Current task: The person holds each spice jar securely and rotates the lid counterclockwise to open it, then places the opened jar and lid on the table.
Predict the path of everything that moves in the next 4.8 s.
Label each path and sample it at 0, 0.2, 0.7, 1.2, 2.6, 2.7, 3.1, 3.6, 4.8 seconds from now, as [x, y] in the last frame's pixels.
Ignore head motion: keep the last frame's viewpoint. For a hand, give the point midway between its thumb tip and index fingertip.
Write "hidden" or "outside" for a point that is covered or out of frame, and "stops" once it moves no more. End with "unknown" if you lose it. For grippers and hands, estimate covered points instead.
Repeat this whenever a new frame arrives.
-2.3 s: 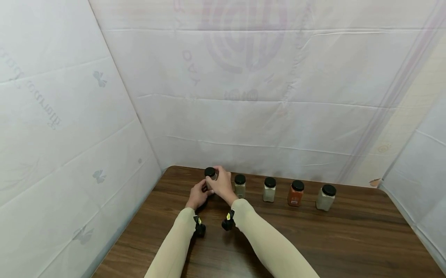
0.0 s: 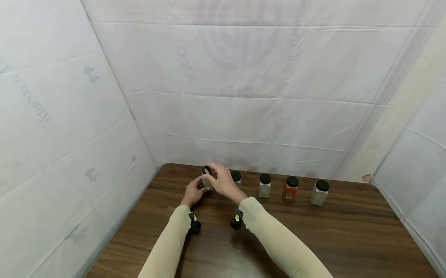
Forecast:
black spice jar lid: [207, 170] [208, 173] [209, 181] [210, 190] [209, 199] stops
right hand: [198, 170] [199, 173] [200, 180] [200, 190] [202, 198] stops

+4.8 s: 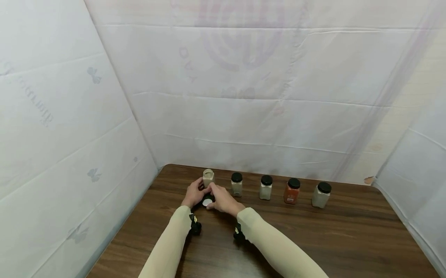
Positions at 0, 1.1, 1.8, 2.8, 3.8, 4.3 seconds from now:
left hand: [203, 183] [201, 182] [198, 182] [198, 187] [215, 185] [225, 184]
right hand: [200, 200] [203, 189] [206, 187] [217, 185] [224, 180] [228, 178]

